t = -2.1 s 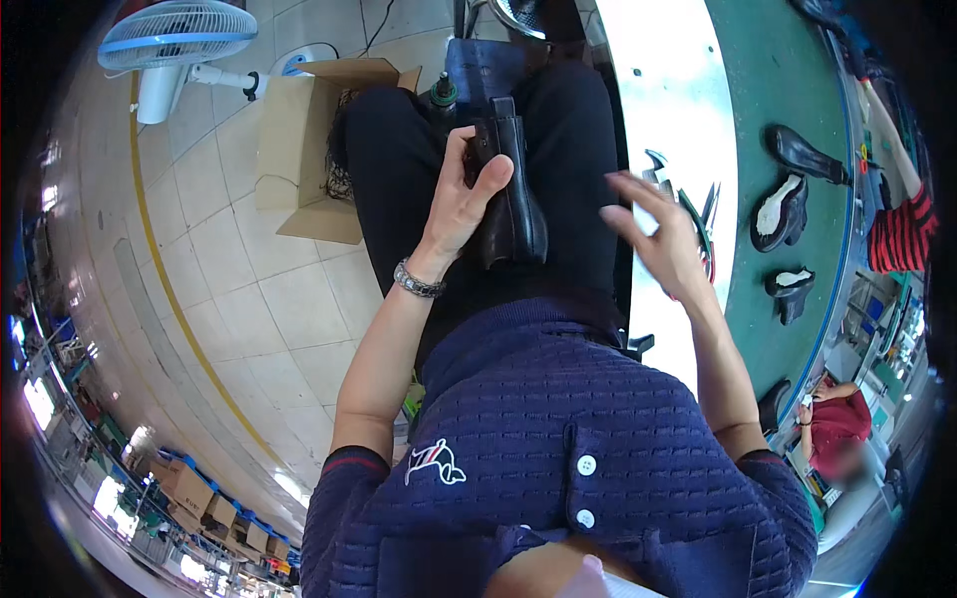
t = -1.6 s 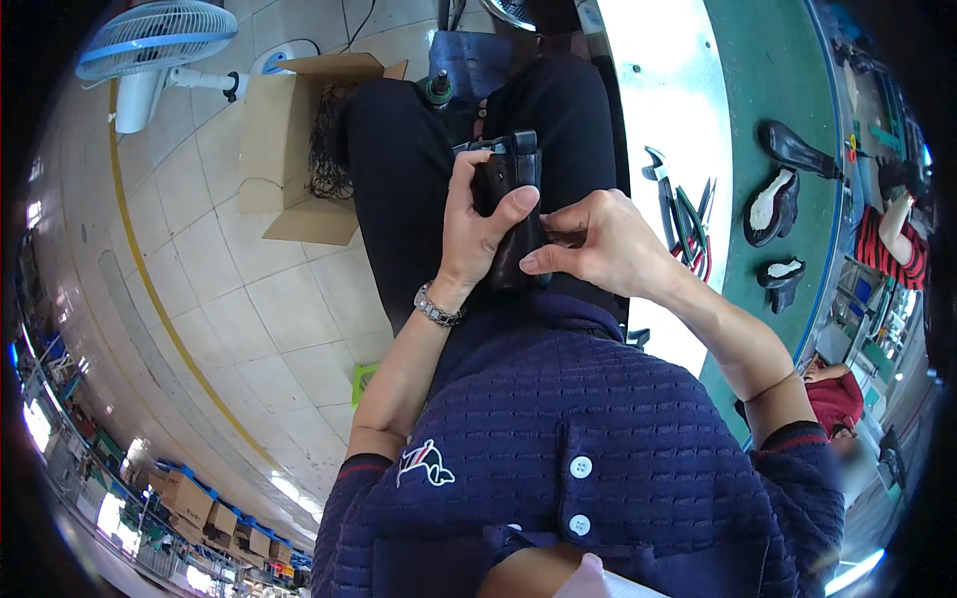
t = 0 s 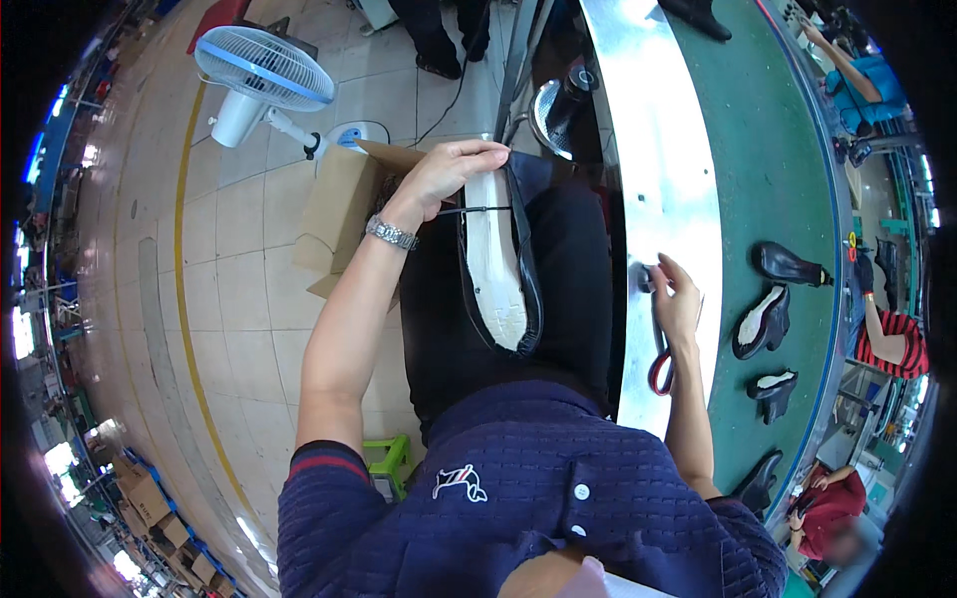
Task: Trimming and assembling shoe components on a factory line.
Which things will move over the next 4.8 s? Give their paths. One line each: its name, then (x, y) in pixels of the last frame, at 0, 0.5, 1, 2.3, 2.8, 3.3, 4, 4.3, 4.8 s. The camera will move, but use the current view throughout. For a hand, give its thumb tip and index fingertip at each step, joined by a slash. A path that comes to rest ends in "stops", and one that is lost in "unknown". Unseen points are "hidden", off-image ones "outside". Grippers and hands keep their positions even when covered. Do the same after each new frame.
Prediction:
black ankle boot with white insole: (499, 257) (498, 255) (493, 250) (489, 238) (490, 234) (495, 245) (571, 163) (560, 165) (560, 166)
red-handled scissors: (661, 359) (678, 356) (702, 395) (512, 292) (548, 273) (695, 223) (693, 210) stops
green-handled lasting pliers: (652, 295) (652, 295) (652, 295) (652, 295) (652, 295) (652, 295) (658, 287) (642, 205) (610, 178)
thin black tie band: (484, 209) (479, 211) (482, 204) (471, 207) (314, 198) hidden hidden hidden hidden
left hand: (504, 154)/(508, 158) (461, 254)/(467, 231) (493, 301)/(496, 293) (466, 216)/(464, 204) (331, 177)/(332, 168) (496, 252)/(507, 208) (579, 140)/(567, 135) (579, 127)/(554, 114) (557, 198)/(559, 133)
right hand: (654, 271)/(660, 257) (673, 389)/(689, 390) (698, 426)/(707, 421) (523, 306)/(530, 342) (528, 308)/(536, 323) (689, 246)/(704, 235) (653, 289)/(650, 278) (631, 216)/(625, 176) (608, 203)/(606, 157)

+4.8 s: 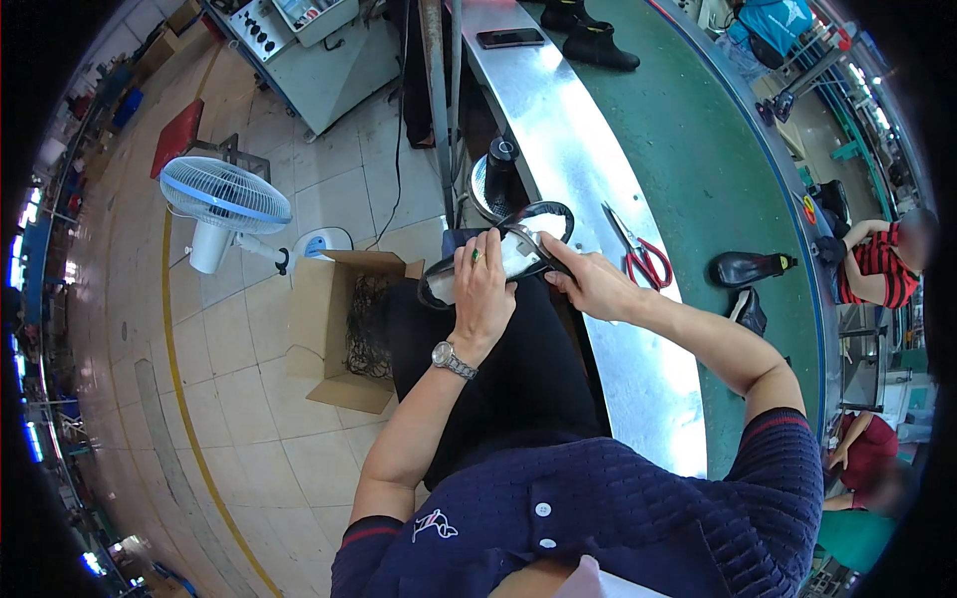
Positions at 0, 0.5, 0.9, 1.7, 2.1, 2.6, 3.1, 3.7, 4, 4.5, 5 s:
black ankle boot with white insole: (501, 256) (498, 252) (502, 247) (500, 250) (501, 250) (491, 250) (494, 248) (480, 253) (479, 262) (436, 334) (439, 338)
green-handled lasting pliers: (546, 257) (547, 199) (547, 225) (544, 199) (543, 284) (530, 257) (503, 252) (487, 252) (487, 261) (514, 336) (442, 348)
left hand: (507, 283)/(493, 225) (508, 274)/(501, 235) (504, 270)/(499, 233) (506, 270)/(497, 234) (480, 250)/(474, 206) (481, 282)/(479, 243) (489, 283)/(490, 256) (473, 295)/(421, 233) (463, 293)/(412, 224) (427, 347)/(409, 333) (431, 360)/(426, 360)
right hand: (552, 277)/(541, 233) (555, 227)/(539, 172) (551, 243)/(542, 206) (545, 242)/(538, 193) (537, 289)/(522, 262) (551, 289)/(528, 249) (520, 272)/(500, 221) (504, 273)/(483, 221) (505, 285)/(484, 234) (520, 359)/(506, 313) (480, 365)/(446, 334)

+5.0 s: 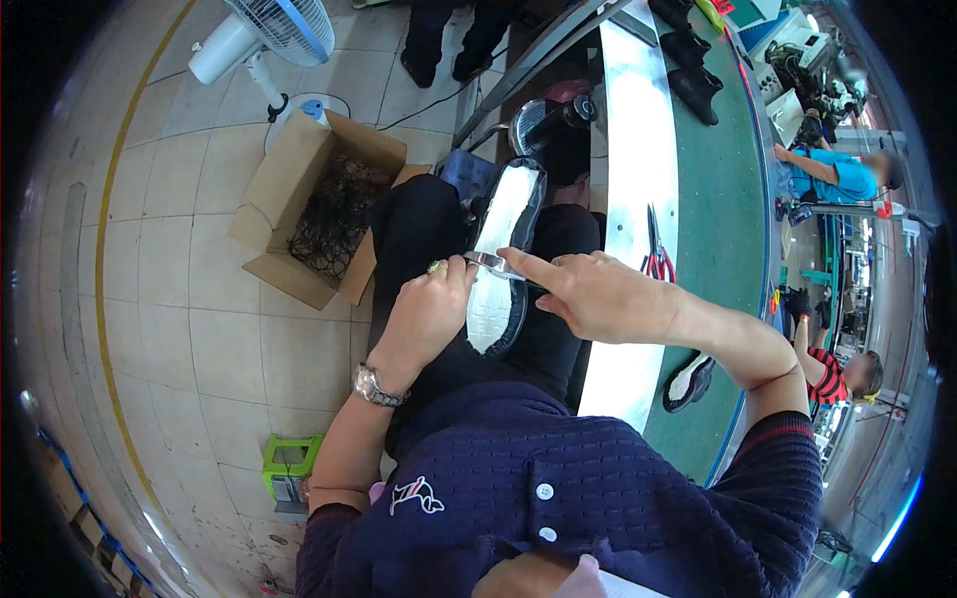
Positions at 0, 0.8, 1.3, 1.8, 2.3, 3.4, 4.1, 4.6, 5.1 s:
black ankle boot with white insole: (502, 254) (501, 262) (498, 267) (499, 262) hidden (506, 263) (501, 255) (485, 256) (489, 269)
green-handled lasting pliers: (504, 266) (508, 189) (522, 197) (504, 240) (545, 282) (491, 278) (474, 372) (474, 346) (599, 299)
left hand: (474, 274)/(463, 271) (504, 238)/(493, 203) (506, 251)/(486, 206) (503, 280)/(477, 222) unknown
right hand: (543, 301)/(514, 253) (543, 220)/(509, 169) (550, 233)/(524, 169) (539, 268)/(499, 213) (587, 279)/(507, 288) (560, 296)/(493, 250) (537, 356)/(471, 344) (542, 333)/(477, 298) (608, 307)/(588, 291)

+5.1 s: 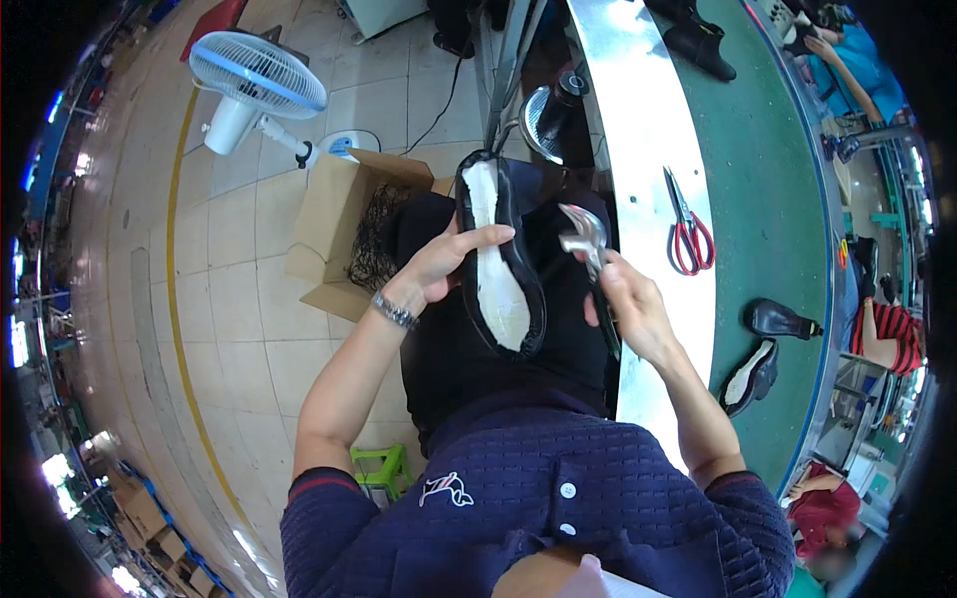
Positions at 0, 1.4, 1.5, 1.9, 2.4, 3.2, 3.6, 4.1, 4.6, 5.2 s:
black ankle boot with white insole: (499, 257) (511, 354) (513, 359) (515, 359) (481, 254) (759, 286) stops
black ankle boot with white insole: (698, 49) (698, 49) (698, 49) (698, 49) (698, 49) (698, 49) (698, 49) (714, 83) (656, 226) (565, 267)
green-handled lasting pliers: (592, 266) (583, 369) (591, 360) (669, 338) (664, 351) stops
left hand: (509, 238)/(495, 209) (483, 260)/(532, 291) (492, 265)/(533, 302) (523, 247)/(562, 312) (536, 189)/(583, 209) (435, 216)/(408, 197) (437, 214)/(408, 198) (432, 205)/(409, 190) (611, 308)/(622, 170) (559, 341)/(537, 227)
right hand: (600, 272)/(585, 260) (575, 379)/(588, 388) (586, 371)/(595, 381) (665, 356)/(682, 328) (588, 349)/(591, 288) (743, 245)/(759, 241) (674, 44)/(698, 36) (730, 72)/(732, 77) (727, 149)/(722, 186) (618, 220)/(605, 186)

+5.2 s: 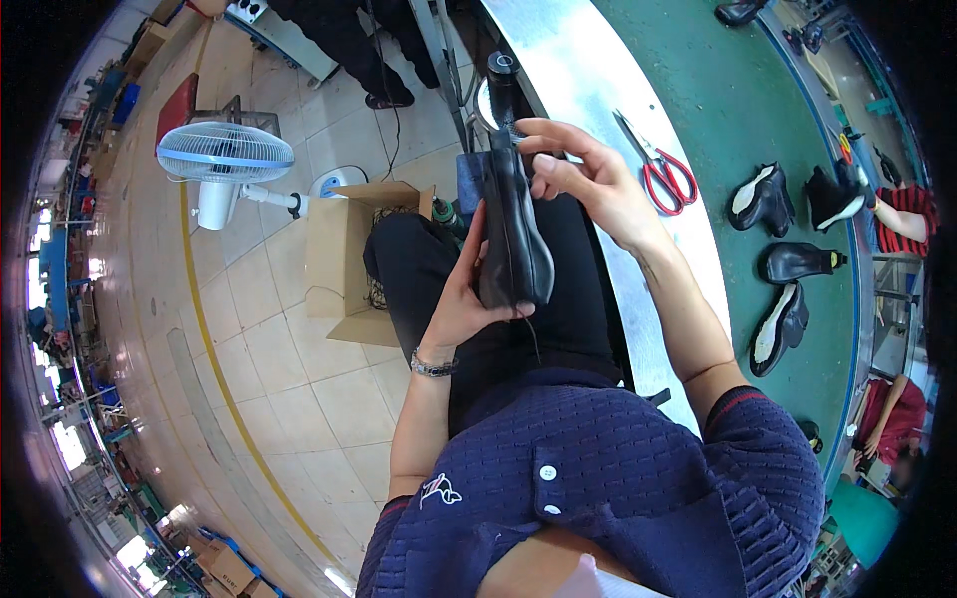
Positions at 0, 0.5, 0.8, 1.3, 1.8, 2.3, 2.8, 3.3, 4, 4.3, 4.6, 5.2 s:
black ankle boot with white insole: (514, 232) (525, 238) (525, 240) (502, 272) (499, 321) (488, 295) (491, 311) (473, 287) (483, 305) (482, 314) (478, 294) (472, 281)
green-handled lasting pliers: (673, 293) (673, 293) (673, 293) (673, 293) (673, 293) (673, 293) (673, 293) (672, 286) (548, 347) (541, 350) (533, 328) (531, 333)
left hand: (531, 307)/(479, 202) (512, 201)/(501, 190) (512, 206)/(501, 198) (466, 254)/(490, 231) (506, 303)/(496, 275) (480, 262)/(484, 256) (490, 285)/(482, 271) (468, 248)/(472, 251) (488, 276)/(479, 267) (495, 290)/(481, 274) (483, 259)/(474, 258) (465, 240)/(470, 246)
right hand: (537, 165)/(522, 139) (530, 233)/(546, 192) (560, 232)/(544, 198) (537, 309)/(520, 261) (509, 350)/(510, 271) (499, 319)/(504, 259) (510, 367)/(518, 308) (666, 299)/(678, 263) (524, 339)/(562, 375) (519, 357)/(574, 377) (508, 335)/(555, 361) (509, 343)/(546, 358)

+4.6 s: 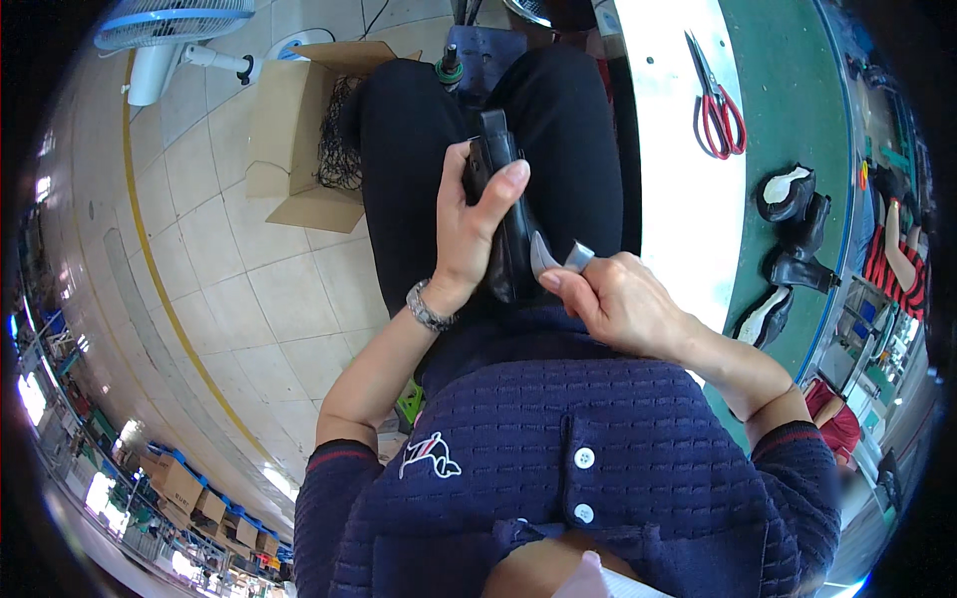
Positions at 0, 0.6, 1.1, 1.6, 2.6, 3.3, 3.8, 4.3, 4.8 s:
black ankle boot with white insole: (505, 214) (501, 195) (507, 211) (503, 203) (583, 204) (655, 28) outside outside outside
green-handled lasting pliers: (565, 269) (559, 274) (582, 280) (568, 259) (684, 214) (695, 245) stops
left hand: (523, 167)/(500, 160) (504, 136)/(498, 142) (525, 169)/(508, 158) (520, 160)/(504, 153) (523, 28)/(607, 134) outside (659, 52)/outside (672, 18)/outside (677, 44)/outside
right hand: (539, 278)/(581, 313) (537, 287)/(568, 305) (550, 255)/(602, 313) (537, 260)/(587, 316) (678, 231)/(694, 214) (649, 120)/(729, 51) (714, 54)/(758, 14) (680, 37)/(748, 0) (686, 73)/(746, 29)

